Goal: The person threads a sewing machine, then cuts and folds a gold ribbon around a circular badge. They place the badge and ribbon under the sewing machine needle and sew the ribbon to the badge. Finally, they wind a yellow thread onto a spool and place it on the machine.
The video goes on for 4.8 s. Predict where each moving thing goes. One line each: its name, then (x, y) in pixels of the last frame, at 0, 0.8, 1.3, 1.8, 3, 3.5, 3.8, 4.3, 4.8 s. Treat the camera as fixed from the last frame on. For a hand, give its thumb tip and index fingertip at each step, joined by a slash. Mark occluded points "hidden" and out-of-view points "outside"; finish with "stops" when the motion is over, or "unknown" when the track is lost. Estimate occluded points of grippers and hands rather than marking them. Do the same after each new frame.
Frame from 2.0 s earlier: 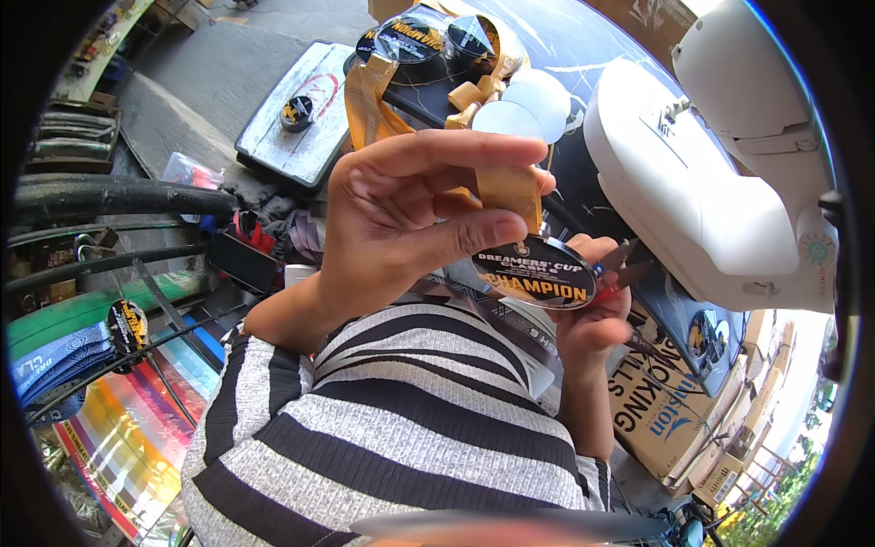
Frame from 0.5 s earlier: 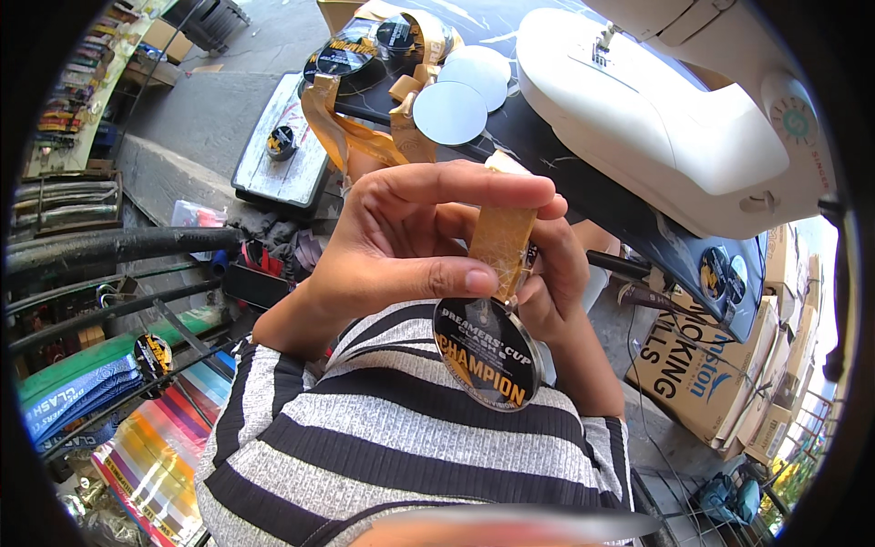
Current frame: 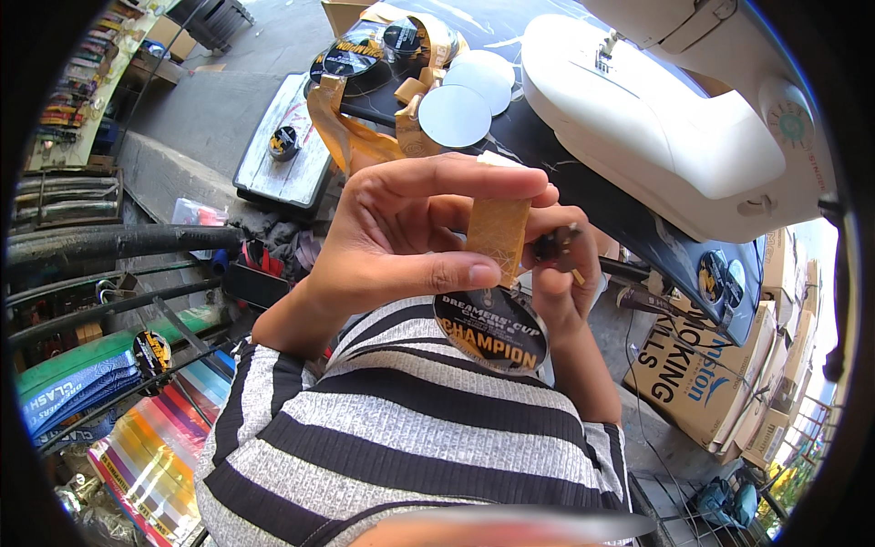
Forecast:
red and blue thread snips: (555, 243) (526, 301) (524, 220) (520, 226) (494, 236) (550, 209) (503, 150) (361, 10) (488, 92)
round champion medal with gold ribbon: (489, 325) (510, 240) (452, 268) hidden (430, 264) (470, 228) (440, 208) (352, 50) (347, 55)
left hand: (492, 281)/(531, 173) (425, 140)/(479, 78) (394, 127)/(406, 78) (370, 127)/(375, 65) (366, 121)/(395, 46) (291, 134)/(288, 87) (415, 260)/(425, 200) (328, 84)/(335, 94) (399, 136)/(394, 150)
right hand: (549, 279)/(518, 226) (496, 259)/(507, 232) (460, 242)/(467, 234) (479, 245)/(461, 227) (400, 286)/(449, 211) (486, 230)/(503, 188) (441, 214)/(436, 146) (343, 35)/(351, 26) (447, 132)/(482, 96)

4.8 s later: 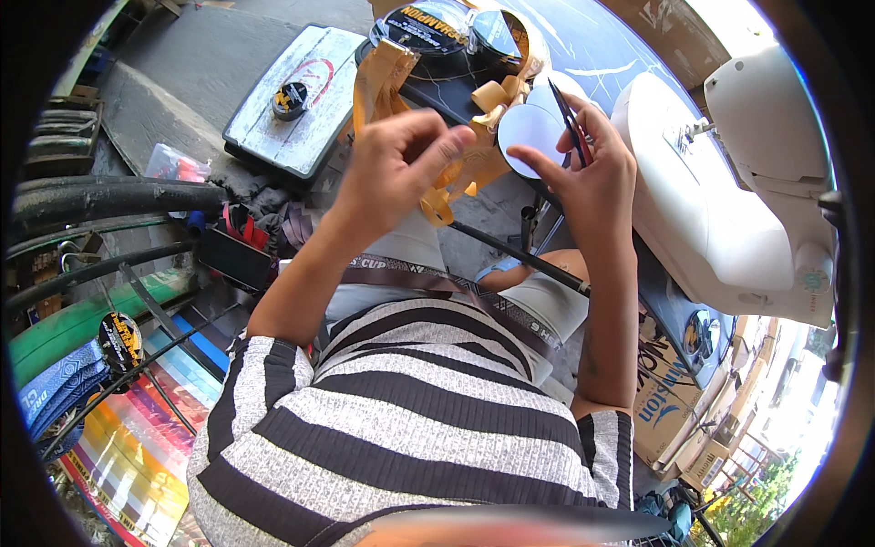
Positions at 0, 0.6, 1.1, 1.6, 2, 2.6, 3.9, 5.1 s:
red and blue thread snips: (570, 126) (525, 196) (483, 219) (509, 222) (511, 227) (506, 213) (476, 157) (665, 315)
round champion medal with gold ribbon: (532, 139) (509, 171) (458, 184) (456, 187) (463, 193) hidden (443, 185) (494, 233)
left hand: (463, 140)/(449, 152) (467, 129)/(469, 129) (424, 134)/(434, 130) (423, 128)/(429, 124) (426, 133)/(439, 130) (451, 154)/(440, 130) (448, 160)/(438, 132) (462, 181)/(474, 161)
right hand: (517, 153)/(559, 126) (492, 208)/(547, 186) (473, 227)/(497, 202) (483, 233)/(502, 225) (491, 234)/(493, 221) (521, 198)/(480, 185) (496, 179)/(461, 186) (647, 273)/(666, 267)

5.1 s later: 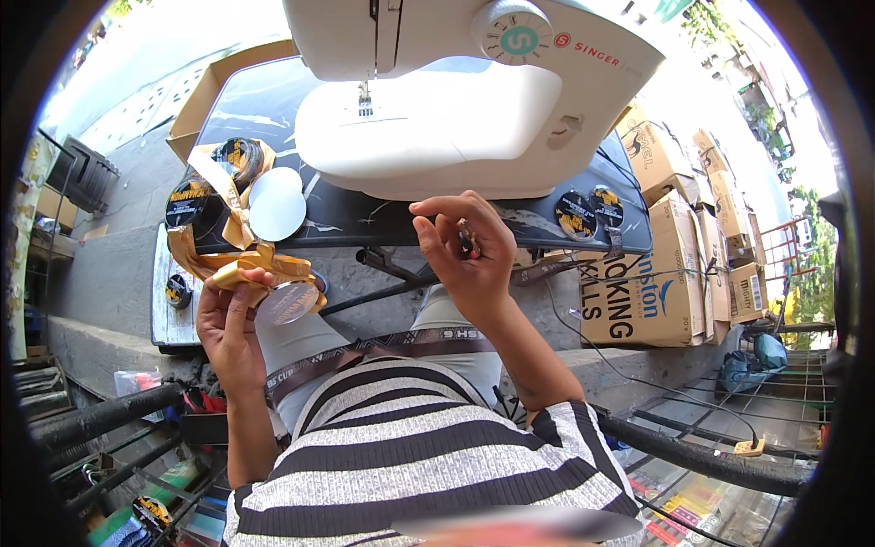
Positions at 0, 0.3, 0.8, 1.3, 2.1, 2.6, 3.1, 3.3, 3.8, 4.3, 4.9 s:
red and blue thread snips: (466, 242) (586, 157) (584, 75) (588, 86) (590, 75) (577, 79) (563, 89) (564, 99) (574, 91) (574, 96) (565, 97)
round champion medal with gold ribbon: (290, 302) (292, 300) (285, 305) (293, 302) (295, 306) (295, 309) (310, 303) (310, 306) (317, 305) stops
left hand: (240, 289)/(240, 270) (250, 296)/(250, 279) (248, 299)/(250, 285) (261, 292)/(265, 281) (271, 295)/(270, 280) (280, 293)/(279, 276) (273, 293)/(275, 280) (274, 294)/(279, 283) (286, 293)/(290, 282) unknown
right hand: (414, 228)/(417, 209) (502, 121)/(558, 78) (480, 60)/(543, 8) (502, 64)/(538, 12) (493, 59)/(544, 21) (509, 79)/(533, 5) (457, 55)/(545, 36) (476, 59)/(547, 23) (491, 63)/(543, 15) (487, 68)/(540, 20) (475, 55)/(541, 17)

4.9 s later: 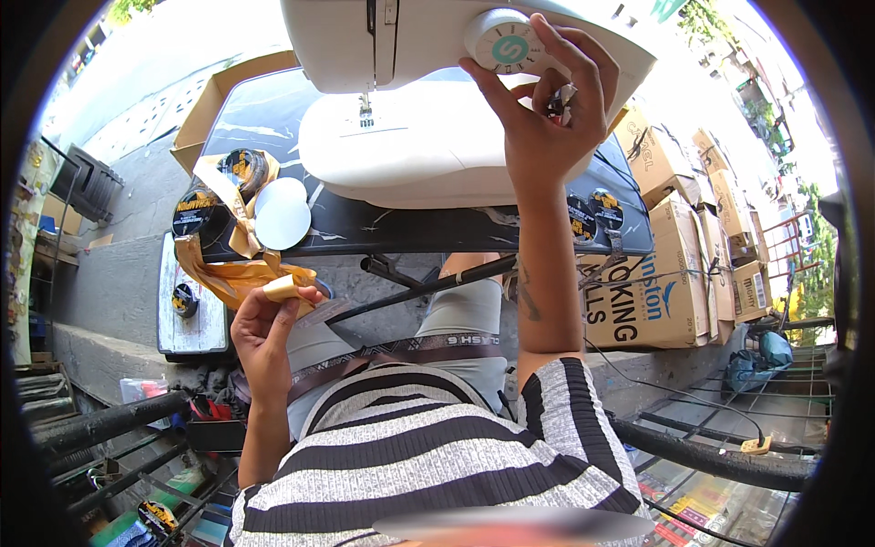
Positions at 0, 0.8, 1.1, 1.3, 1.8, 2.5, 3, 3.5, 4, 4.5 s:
red and blue thread snips: (559, 104) (559, 92) (566, 88) (564, 150) (373, 295) (365, 329) (380, 320) (319, 284) (340, 243) (308, 223)
round champion medal with gold ribbon: (325, 310) (320, 317) (317, 318) (319, 327) (324, 321) (262, 317) (284, 292) (268, 277) (195, 208) (183, 217)
left hand: (291, 299)/(296, 290) (289, 302)/(293, 289) (292, 304)/(293, 287) (288, 309)/(285, 284) (253, 293)/(245, 259) (125, 374)/(127, 380) (109, 385)/(118, 400) (207, 334)/(225, 305) (186, 228)/(174, 220) (243, 260)/(243, 262)
right hand: (471, 65)/(533, 26) (456, 55)/(541, 43) (461, 52)/(540, 44) (471, 94)/(597, 85) (328, 339)/(328, 313) (322, 303)/(303, 298) (330, 284)/(319, 282) (284, 266)/(261, 266) (305, 239)/(295, 208) (291, 253)/(295, 202)

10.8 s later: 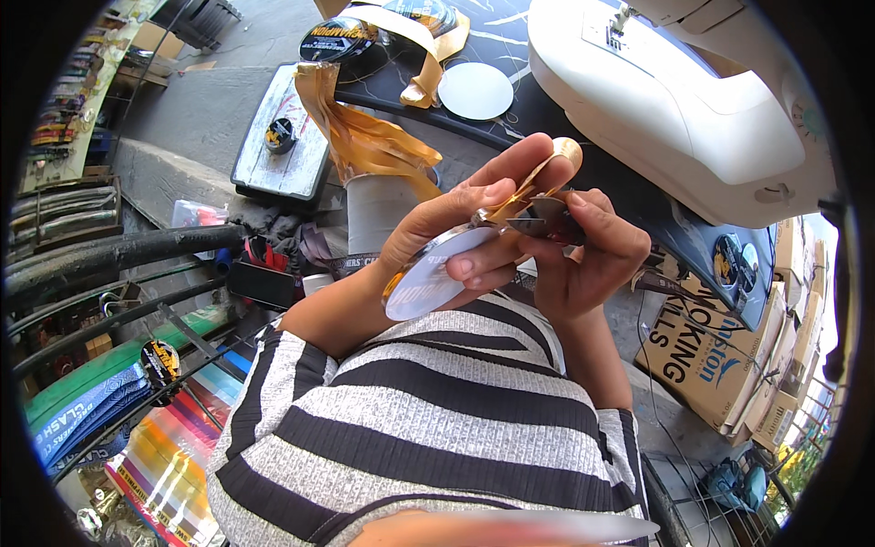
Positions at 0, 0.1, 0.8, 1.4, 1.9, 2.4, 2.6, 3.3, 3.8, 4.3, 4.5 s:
red and blue thread snips: (547, 222) (547, 222) (551, 219) (484, 168) outside outside (476, 95) (497, 119) (470, 98) (605, 194) (585, 238)
round champion medal with gold ribbon: (437, 272) (440, 272) (451, 277) (391, 160) (338, 24) (336, 37) (336, 37) (336, 37) (336, 37) (336, 37) hidden
round champion medal with gold ribbon: (474, 90) (474, 90) (474, 90) (474, 90) (474, 90) (474, 90) (474, 90) (484, 99) (463, 84) (519, 201) (512, 241)
left hand: (480, 179)/(543, 135) (484, 184)/(546, 138) (494, 196)/(552, 144) (198, 177)/(190, 145) (327, 166)/(321, 161) (443, 160)/(437, 161) (433, 133)/(431, 141) (432, 131)/(435, 130) (411, 130)/(420, 130) (475, 199)/(502, 147) (504, 203)/(521, 147)
right hand: (510, 247)/(574, 199) (511, 243)/(571, 198) (505, 248)/(580, 200) (410, 179)/(422, 119) (355, 12)/outside (391, 23)/outside (452, 122)/(483, 82) (477, 145)/(498, 90) (458, 104)/(481, 76) (575, 186)/(552, 177) (565, 232)/(541, 220)

